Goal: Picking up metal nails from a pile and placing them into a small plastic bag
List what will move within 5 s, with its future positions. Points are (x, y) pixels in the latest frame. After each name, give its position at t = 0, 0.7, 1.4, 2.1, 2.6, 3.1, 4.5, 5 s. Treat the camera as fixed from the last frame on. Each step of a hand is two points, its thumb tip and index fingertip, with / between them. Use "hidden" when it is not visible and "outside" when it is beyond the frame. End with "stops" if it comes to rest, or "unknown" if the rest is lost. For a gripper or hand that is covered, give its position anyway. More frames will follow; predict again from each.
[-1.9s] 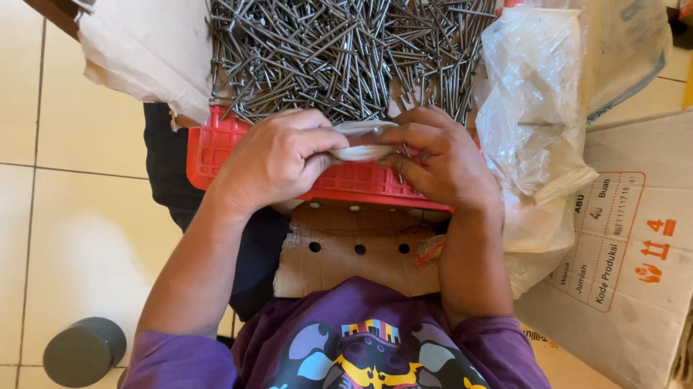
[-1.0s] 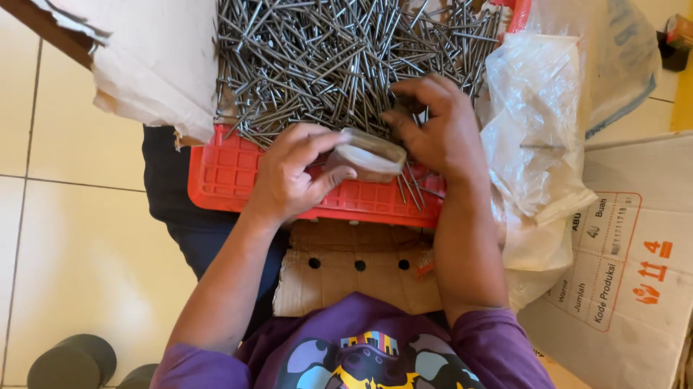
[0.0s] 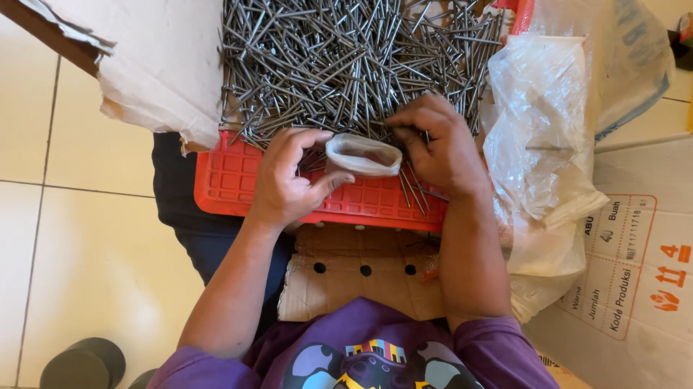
left hand: (352, 171)/(328, 135) (343, 161)/(335, 144) (348, 166)/(342, 148) (357, 172)/(352, 155) (358, 175)/(333, 134) (357, 175)/(333, 131) (358, 172)/(331, 143) (355, 166)/(334, 153)
right hand: (397, 130)/(388, 124) (412, 134)/(423, 102) (367, 164)/(369, 134) (378, 142)/(374, 128) (403, 109)/(398, 104) (383, 125)/(387, 105) (381, 145)/(387, 139) (372, 157)/(367, 146)

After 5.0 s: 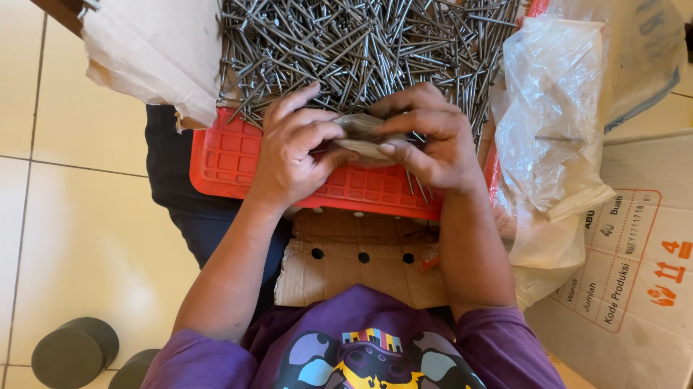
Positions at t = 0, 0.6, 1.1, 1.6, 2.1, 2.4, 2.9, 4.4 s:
right hand: (380, 143)/(375, 131) (404, 99)/(406, 84) (398, 110)/(397, 91) (394, 108)/(391, 82) (382, 115)/(390, 86) (387, 120)/(388, 89) (414, 108)/(401, 97) (379, 138)/(383, 134)

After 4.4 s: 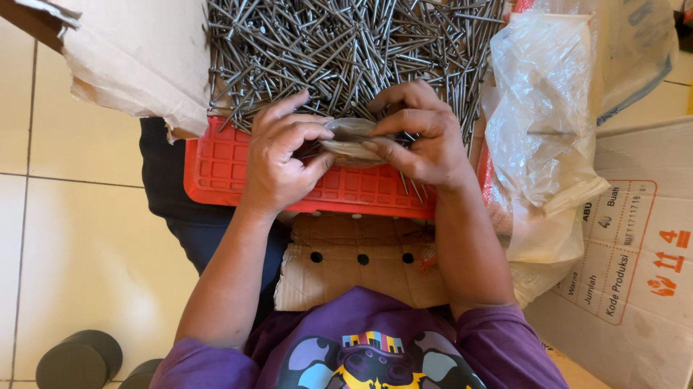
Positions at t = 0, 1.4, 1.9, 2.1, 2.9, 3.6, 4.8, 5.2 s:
left hand: (344, 147)/(329, 139) (345, 148)/(326, 143) (348, 153)/(333, 139) (344, 149)/(329, 140) (335, 146)/(327, 137) (346, 155)/(327, 133) (346, 156)/(320, 124) (345, 155)/(321, 122)
right hand: (369, 139)/(373, 135) (375, 141)/(375, 136) (389, 119)/(389, 110) (386, 120)/(391, 109) (391, 120)/(399, 109) (381, 115)/(383, 99) (388, 116)/(383, 94) (394, 115)/(385, 92)

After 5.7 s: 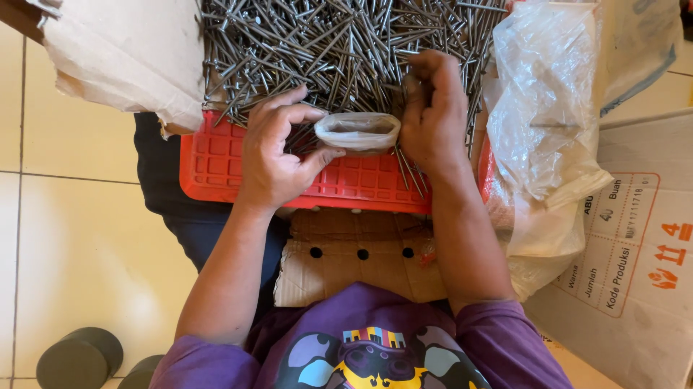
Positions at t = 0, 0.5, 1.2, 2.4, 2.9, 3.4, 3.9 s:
steel nail: hidden hidden hidden (431, 82) (422, 88) (409, 89) hidden
right hand: (416, 80)/(413, 61) (392, 102)/(383, 82) (401, 78)/(419, 60) (414, 81)/(433, 78) (413, 91)/(424, 80) (396, 87)/(407, 78) (409, 80)/(410, 63)

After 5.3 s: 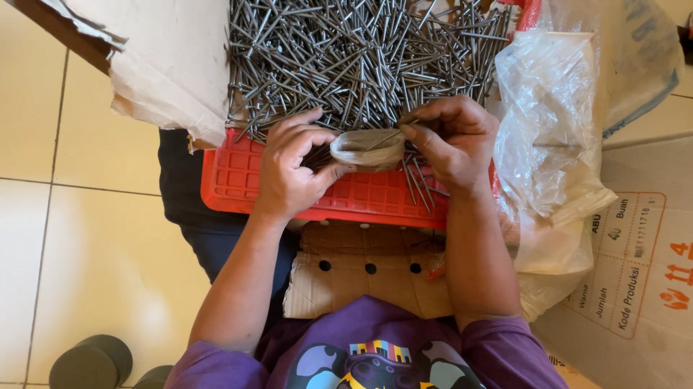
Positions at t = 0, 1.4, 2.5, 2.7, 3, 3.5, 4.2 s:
left hand: (356, 163)/(332, 144) (358, 165)/(332, 146) (365, 179)/(352, 150) (362, 174)/(356, 157) (359, 172)/(354, 136) (351, 161)/(351, 153) (354, 161)/(352, 157)
right hand: (406, 128)/(422, 116) (402, 114)/(396, 101) (411, 125)/(419, 122) (410, 128)/(417, 122) (399, 134)/(403, 131) (395, 142)/(399, 137) (389, 138)/(385, 126)

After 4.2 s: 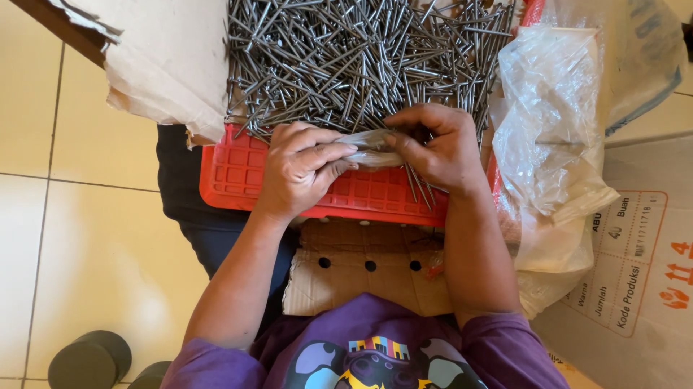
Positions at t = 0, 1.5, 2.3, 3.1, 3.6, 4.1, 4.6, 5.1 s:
left hand: (354, 158)/(353, 154) (365, 167)/(338, 138) (363, 169)/(343, 144) (357, 160)/(339, 142) (358, 159)/(341, 140) (357, 156)/(340, 142) (359, 158)/(340, 141) (366, 163)/(343, 143)
right hand: (390, 135)/(386, 122) (393, 117)/(396, 107) (406, 107)/(415, 77) (427, 122)/(448, 110) (406, 119)/(405, 114) (377, 142)/(379, 135) (383, 154)/(383, 148) (398, 119)/(401, 96)

